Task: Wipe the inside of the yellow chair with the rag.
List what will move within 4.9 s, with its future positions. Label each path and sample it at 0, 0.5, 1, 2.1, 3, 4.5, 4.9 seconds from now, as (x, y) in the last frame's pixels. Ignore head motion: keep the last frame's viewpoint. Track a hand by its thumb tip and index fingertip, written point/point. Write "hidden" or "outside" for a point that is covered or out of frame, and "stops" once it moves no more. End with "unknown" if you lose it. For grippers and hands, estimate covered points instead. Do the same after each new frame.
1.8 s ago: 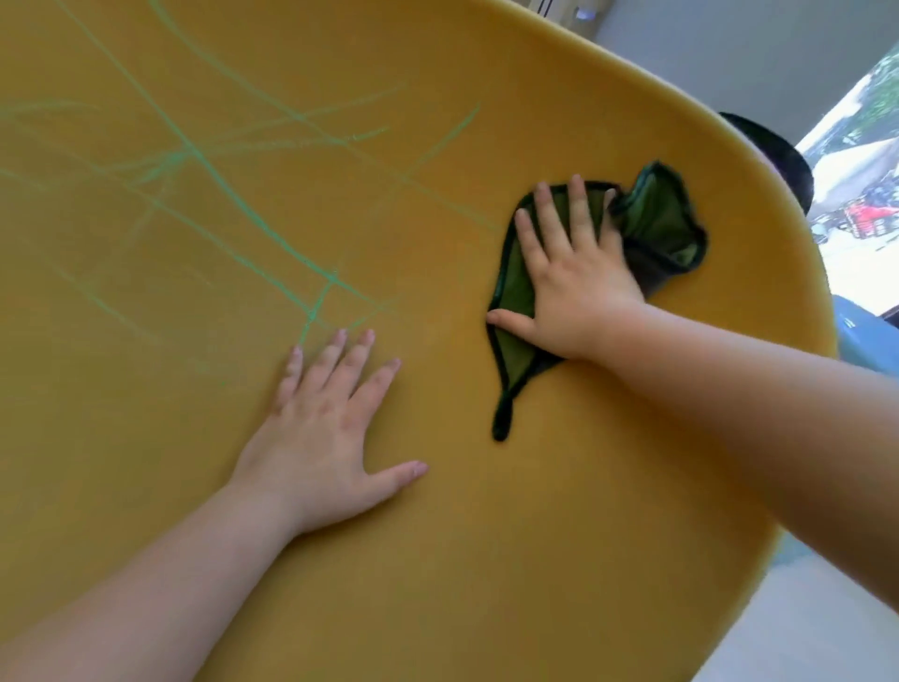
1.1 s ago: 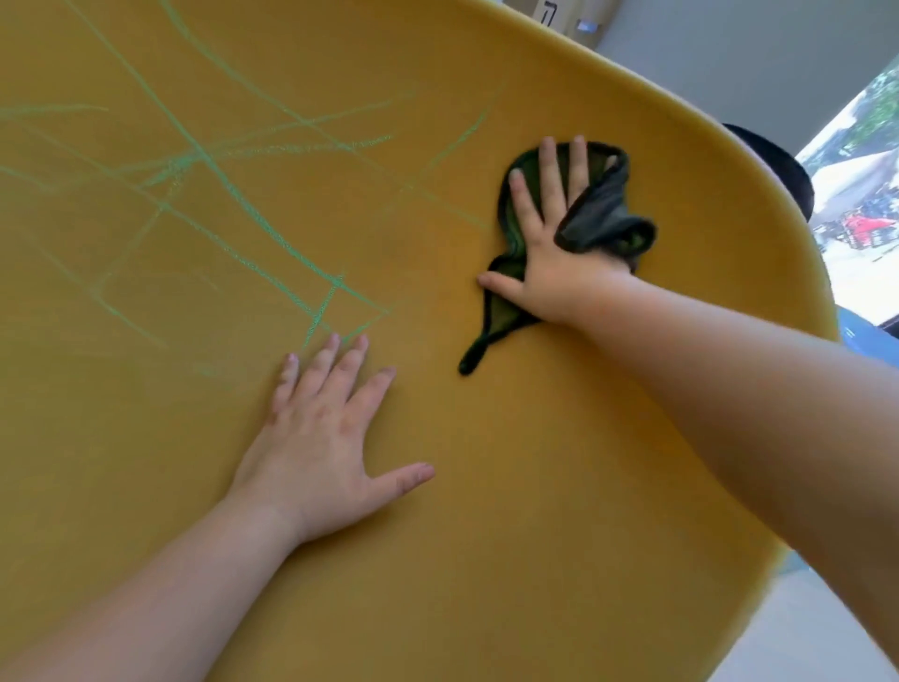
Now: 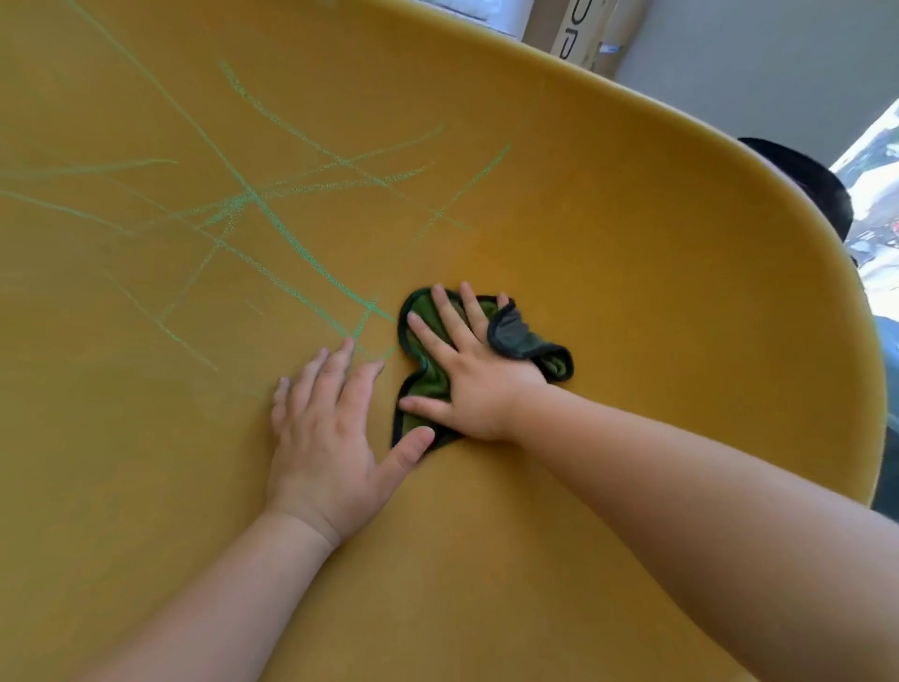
green and grey rag: (466, 352) (515, 250) (590, 221) (422, 386) (325, 458) outside (212, 484)
left hand: (426, 419)/(379, 373) (403, 402)/(353, 357) (380, 388)/(337, 362) outside outside outside outside
right hand: (402, 402)/(413, 313) (437, 296)/(501, 188) (516, 272)/(549, 166) (321, 398)/(400, 315) (213, 534)/(239, 405) outside (77, 601)/(116, 418)

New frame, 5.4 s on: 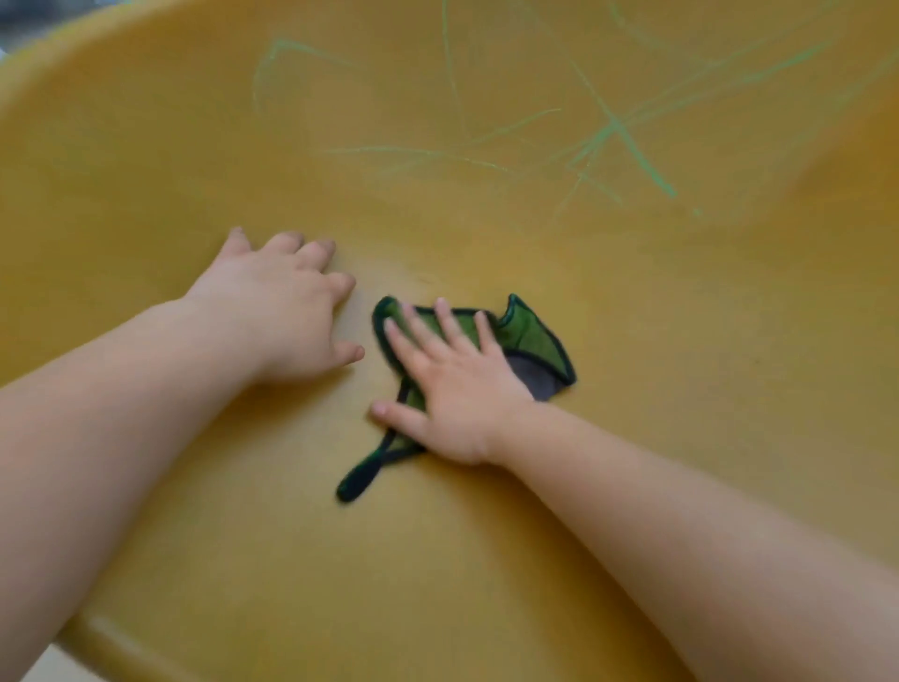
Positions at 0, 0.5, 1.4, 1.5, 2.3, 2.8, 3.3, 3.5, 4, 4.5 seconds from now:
green and grey rag: (464, 366) (577, 264) (823, 322) (741, 412) outside (789, 376) (884, 259) (850, 152) (868, 63) (779, 171)
left hand: (371, 346)/(352, 275) (386, 329)/(361, 286) (469, 425)/(479, 347) (471, 423)/(480, 345) (437, 480)/(434, 405) (540, 409)/(541, 338) (631, 344)/(591, 278) (629, 340)/(582, 279) (630, 342)/(583, 281) (623, 339)/(584, 279)
right hand: (370, 408)/(383, 322) (484, 266)/(533, 204) (728, 332)/(745, 272) (652, 422)/(660, 354) outside/(489, 638) (700, 396)/(693, 316) (741, 326)/(790, 225) (703, 236)/(763, 127) (766, 156)/(806, 47) (728, 201)/(752, 118)

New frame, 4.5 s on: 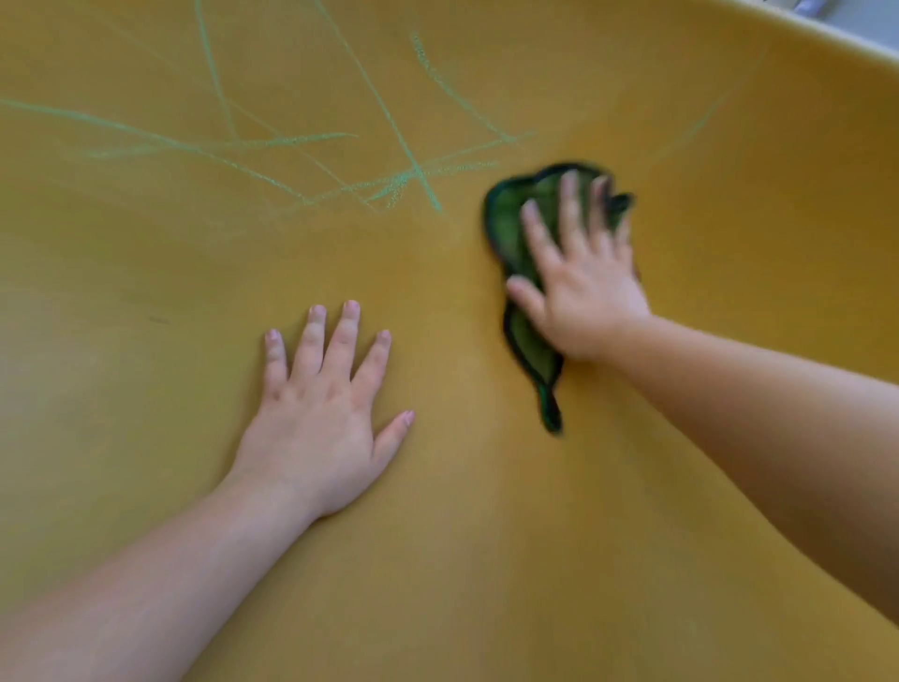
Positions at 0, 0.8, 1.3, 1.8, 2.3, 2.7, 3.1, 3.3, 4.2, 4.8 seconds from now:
green and grey rag: (551, 253) (713, 106) (547, 141) (442, 294) (463, 207) (506, 95) (460, 272) (496, 162) (480, 40) (445, 337)
left hand: (411, 407)/(379, 331) (388, 394)/(358, 340) (388, 354)/(322, 268) (389, 356)/(326, 268) (385, 365)/(325, 280) (386, 359)/(321, 274) (384, 362)/(324, 280) (385, 357)/(322, 273) (383, 363)/(323, 277) (338, 380)/(304, 286)
right hand: (512, 272)/(534, 199) (616, 125)/(703, 38) (502, 179)/(517, 100) (412, 362)/(390, 290) (404, 244)/(429, 163) (456, 152)/(470, 66) (398, 313)/(424, 233) (433, 188)/(470, 104) (408, 85)/outside (372, 380)/(396, 306)

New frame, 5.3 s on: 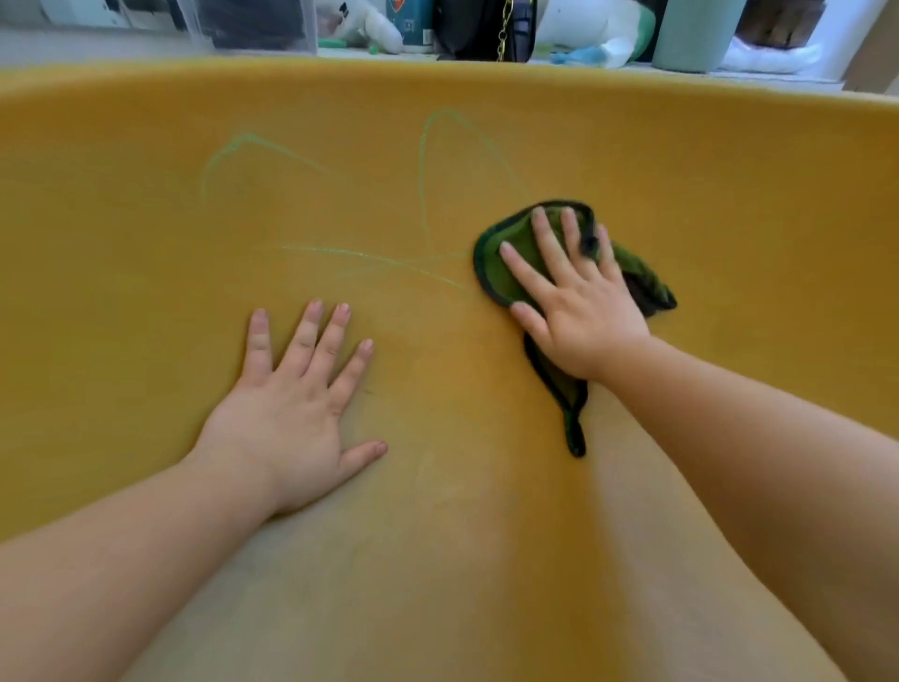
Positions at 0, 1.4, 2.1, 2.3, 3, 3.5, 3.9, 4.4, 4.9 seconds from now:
green and grey rag: (559, 278) (495, 448) (472, 256) (251, 279) (327, 251) (251, 282) (501, 337) (580, 429) (242, 590)
left hand: (393, 434)/(371, 332) (397, 435)/(374, 332) (31, 295)/(114, 60) (38, 285)/(99, 64) (67, 296)/(140, 145) (54, 253)/(123, 123) (98, 298)/(139, 138) (154, 342)/(132, 156) (197, 397)/(188, 270)
right hand: (512, 298)/(510, 238) (442, 510)/(429, 431) (398, 232)/(448, 184) (143, 311)/(165, 224) (271, 289)/(263, 208) (184, 338)/(173, 254) (429, 333)/(457, 285) (543, 464)/(522, 397) outside/(162, 558)

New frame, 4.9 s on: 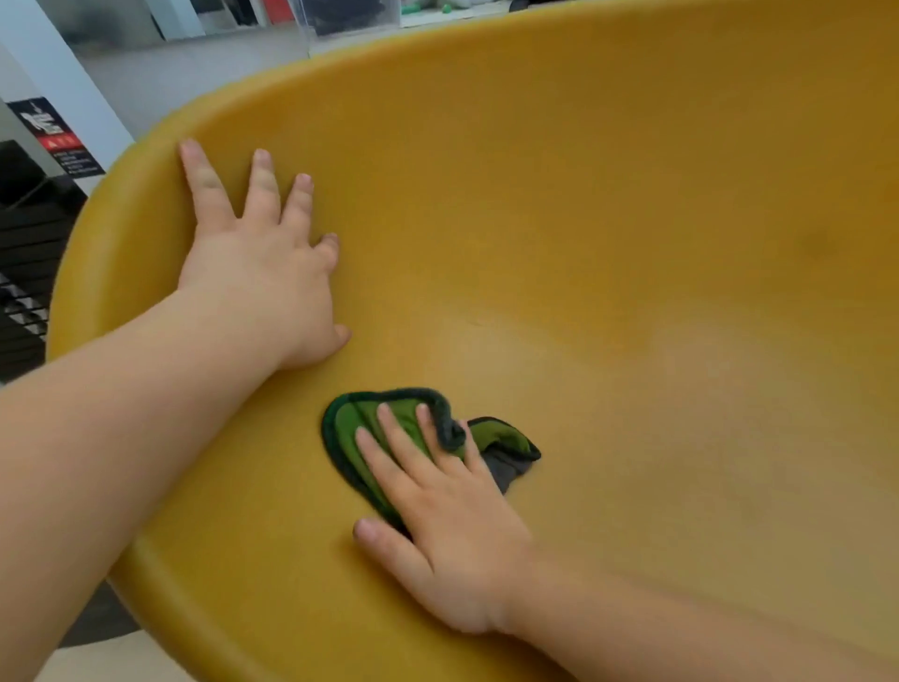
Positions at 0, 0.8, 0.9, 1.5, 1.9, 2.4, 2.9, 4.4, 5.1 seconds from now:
green and grey rag: (414, 450) (549, 484) (700, 491) (701, 574) outside (816, 552) (703, 440) (432, 71) (678, 41)
left hand: (362, 319)/(340, 225) (487, 432)/(447, 339) (539, 472)/(484, 362) (597, 550)/(518, 381) (719, 608)/(564, 408) (712, 604)/(558, 409) (511, 417)/(480, 331) (252, 42)/(250, 77) (466, 77)/(417, 20)
right hand: (357, 523)/(357, 429) (514, 555)/(498, 471) (666, 561)/(639, 474) (630, 607)/(619, 539) outside (807, 621)/(736, 529) (619, 420)/(681, 389) (370, 32)/(392, 73) outside/(683, 6)

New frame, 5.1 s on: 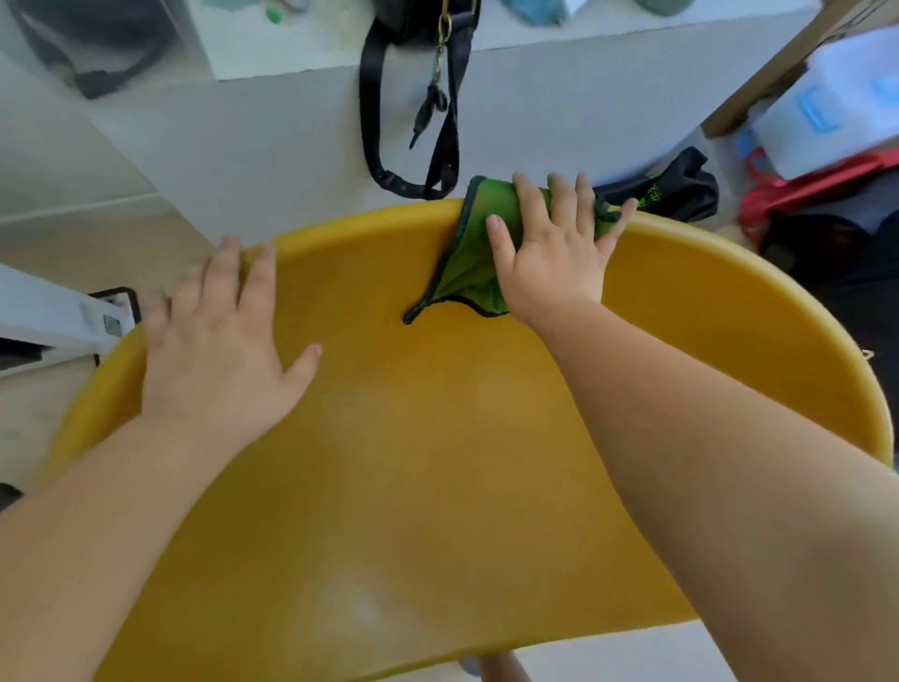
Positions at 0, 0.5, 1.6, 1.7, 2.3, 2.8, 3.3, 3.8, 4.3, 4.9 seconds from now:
green and grey rag: (506, 246) (728, 294) (591, 228) (543, 223) (310, 425) (341, 419) (366, 581) outside outside outside
yellow plastic chair: (471, 436) (471, 436) (423, 410) (391, 420) (382, 497) (428, 508) (514, 541) (542, 541) (500, 511) (443, 447)
left hand: (318, 345)/(253, 247) (620, 292)/(608, 186) (379, 320)/(363, 194) (338, 337)/(315, 209) (221, 447)/(217, 334) (231, 514)/(232, 402) outside/(287, 658) outside outside outside
right hand: (497, 217)/(521, 182) (720, 279)/(761, 241) (591, 231)/(598, 167) (548, 220)/(551, 166) (297, 289)/(391, 270) (291, 316)/(336, 304) (271, 550)/(315, 441) outside outside outside

